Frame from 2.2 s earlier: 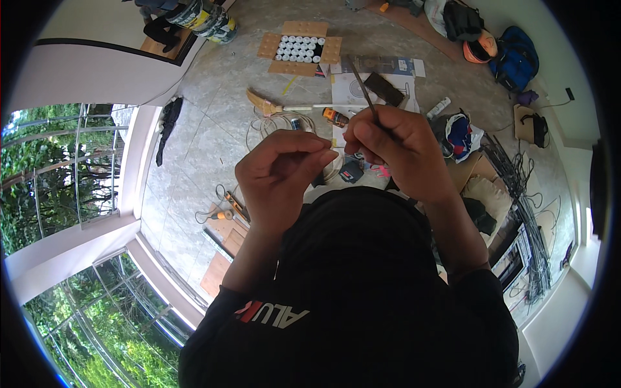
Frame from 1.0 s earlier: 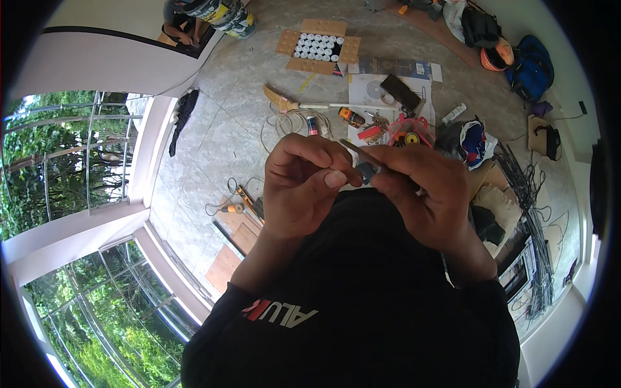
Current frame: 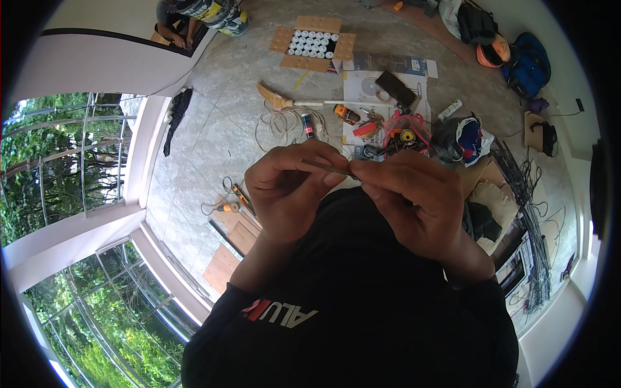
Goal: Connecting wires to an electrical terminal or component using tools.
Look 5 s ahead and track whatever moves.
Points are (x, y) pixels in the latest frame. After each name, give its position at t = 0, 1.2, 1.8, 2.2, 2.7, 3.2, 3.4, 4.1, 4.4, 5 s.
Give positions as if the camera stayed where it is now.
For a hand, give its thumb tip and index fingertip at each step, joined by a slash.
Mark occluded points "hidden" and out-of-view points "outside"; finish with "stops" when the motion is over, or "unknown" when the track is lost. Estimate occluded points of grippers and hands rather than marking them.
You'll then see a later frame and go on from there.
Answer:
thin metal file with red handle: (347, 174) (339, 178) (360, 156) (331, 170) (319, 170) (411, 169) (384, 155) (303, 143) (285, 126) (322, 155)
left hand: (335, 180)/(320, 168) (331, 171)/(316, 163) (305, 173)/(300, 159) (272, 171)/(282, 174) (301, 177)/(295, 213) (353, 225)/(359, 220) (404, 237)/(408, 232) (229, 169)/(233, 157) (246, 143)/(242, 133) (311, 158)/(310, 147)
right hand: (372, 185)/(358, 162) (368, 185)/(359, 167) (383, 167)/(374, 149) (369, 169)/(357, 155) (353, 163)/(344, 158) (410, 174)/(406, 169) (385, 156)/(382, 152) (308, 145)/(306, 143) (299, 126)/(287, 111) (347, 160)/(326, 141)

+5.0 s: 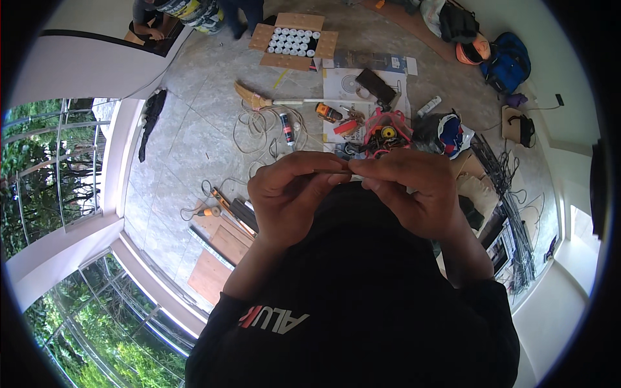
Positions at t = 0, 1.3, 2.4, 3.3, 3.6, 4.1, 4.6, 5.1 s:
thin metal file with red handle: (351, 174) (355, 161) (356, 158) (361, 162) (365, 167) (368, 170) (367, 173) (368, 175)
left hand: (334, 175)/(336, 164) (339, 165)/(340, 154) (343, 163)/(346, 154) (347, 167)/(347, 158) (350, 171)/(353, 161) (345, 171)/(345, 161) (346, 177)/(348, 167) (346, 180)/(352, 170)
right hand: (374, 177)/(358, 160) (375, 172)/(364, 148) (376, 171)/(364, 149) (379, 174)/(367, 154) (384, 175)/(370, 158) (389, 175)/(378, 164) (389, 181)/(379, 167) (390, 181)/(379, 170)

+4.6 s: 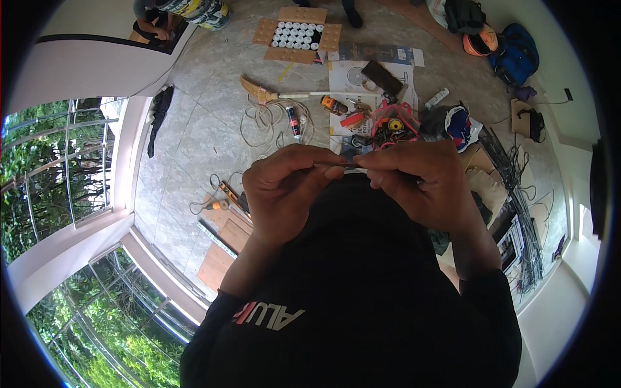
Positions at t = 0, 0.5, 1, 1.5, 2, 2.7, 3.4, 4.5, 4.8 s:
thin metal file with red handle: (353, 166) (355, 168) (361, 171) (378, 179) (392, 182) (431, 169) (387, 176) (372, 186) (371, 187)
left hand: (333, 171)/(333, 160) (335, 174)/(340, 163) (348, 178)/(351, 167) (357, 187)/(362, 176) (338, 182)/(342, 173) (307, 168)/(316, 159) (352, 177)/(354, 168) (352, 191)/(356, 180) (354, 190)/(359, 179)
right hand: (377, 174)/(365, 160) (379, 174)/(367, 163) (382, 178)/(372, 167) (391, 184)/(382, 172) (409, 190)/(404, 180) (441, 175)/(435, 168) (404, 182)/(393, 167) (401, 193)/(384, 177) (400, 192)/(383, 177)

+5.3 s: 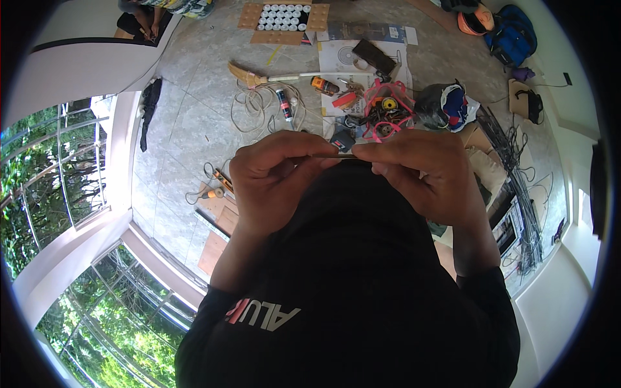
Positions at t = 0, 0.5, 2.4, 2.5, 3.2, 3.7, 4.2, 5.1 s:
thin metal file with red handle: (351, 157) (348, 141) (323, 128) (323, 129) (326, 137) (318, 158) (328, 138) (315, 124)
left hand: (325, 160)/(327, 149) (316, 142)/(319, 132) (305, 134)/(314, 126) (304, 133)/(314, 123) (305, 135)/(312, 127) (305, 133)/(313, 125) (299, 130)/(302, 119) (291, 125)/(299, 116)
right hand: (383, 164)/(366, 152) (367, 151)/(347, 129) (346, 162)/(331, 128) (345, 161)/(329, 129) (344, 163)/(331, 131) (340, 172)/(323, 147) (345, 154)/(331, 126) (332, 154)/(320, 121)

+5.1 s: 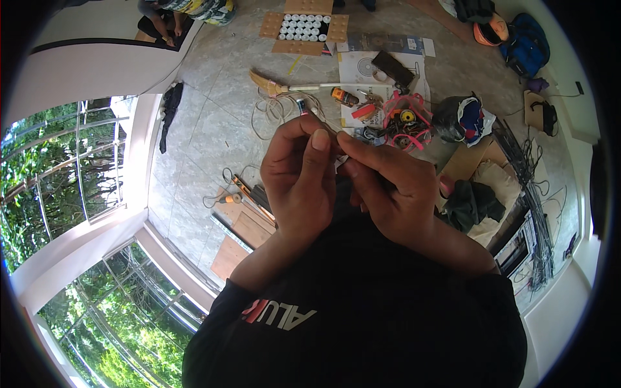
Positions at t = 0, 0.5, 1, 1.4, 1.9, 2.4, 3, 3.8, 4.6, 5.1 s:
thin metal file with red handle: (336, 138) (333, 134) (329, 131) (327, 135) (323, 133) (327, 139) (322, 136) (342, 140) (388, 108) (369, 133)
left hand: (313, 138)/(321, 131) (314, 139)/(323, 129) (311, 138)/(318, 131) (309, 138)/(316, 131) (307, 138)/(316, 130) (310, 144)/(316, 134) (305, 141)/(313, 135) (302, 137)/(310, 130) (333, 135)/(329, 128) (334, 132)/(341, 122)
right hand: (350, 166)/(340, 135) (349, 164)/(341, 130) (347, 166)/(337, 133) (344, 163)/(333, 130) (342, 165)/(330, 134) (344, 168)/(332, 137) (340, 168)/(328, 135) (346, 156)/(338, 128) (365, 121)/(361, 126) (372, 140)/(362, 140)

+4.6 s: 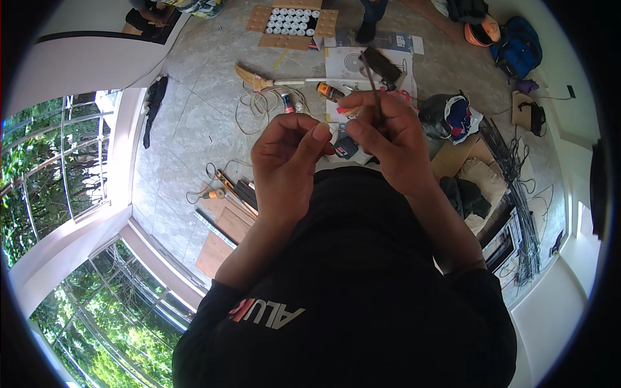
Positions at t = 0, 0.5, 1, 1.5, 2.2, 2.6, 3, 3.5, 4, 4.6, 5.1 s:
thin metal file with red handle: (377, 105) (358, 131) (339, 131) (336, 131) (338, 129) (339, 123) (341, 122) (342, 121) (372, 121) (386, 87) (376, 120)
left hand: (320, 131)/(316, 124) (322, 129)/(328, 118) (320, 130)/(329, 122) (316, 129)/(327, 121) (319, 124)/(330, 116) (319, 121)/(329, 113) (326, 121)/(337, 114) (328, 122)/(336, 115) (312, 124)/(320, 112) (330, 137)/(324, 121) (328, 144)/(315, 113)
right hand: (354, 118)/(349, 122) (361, 137)/(350, 137) (350, 145)/(345, 128) (345, 148)/(342, 129) (347, 143)/(345, 125) (348, 138)/(347, 121) (351, 137)/(349, 122) (352, 136)/(352, 122) (372, 136)/(373, 123) (367, 108)/(366, 129) (330, 151)/(341, 137)

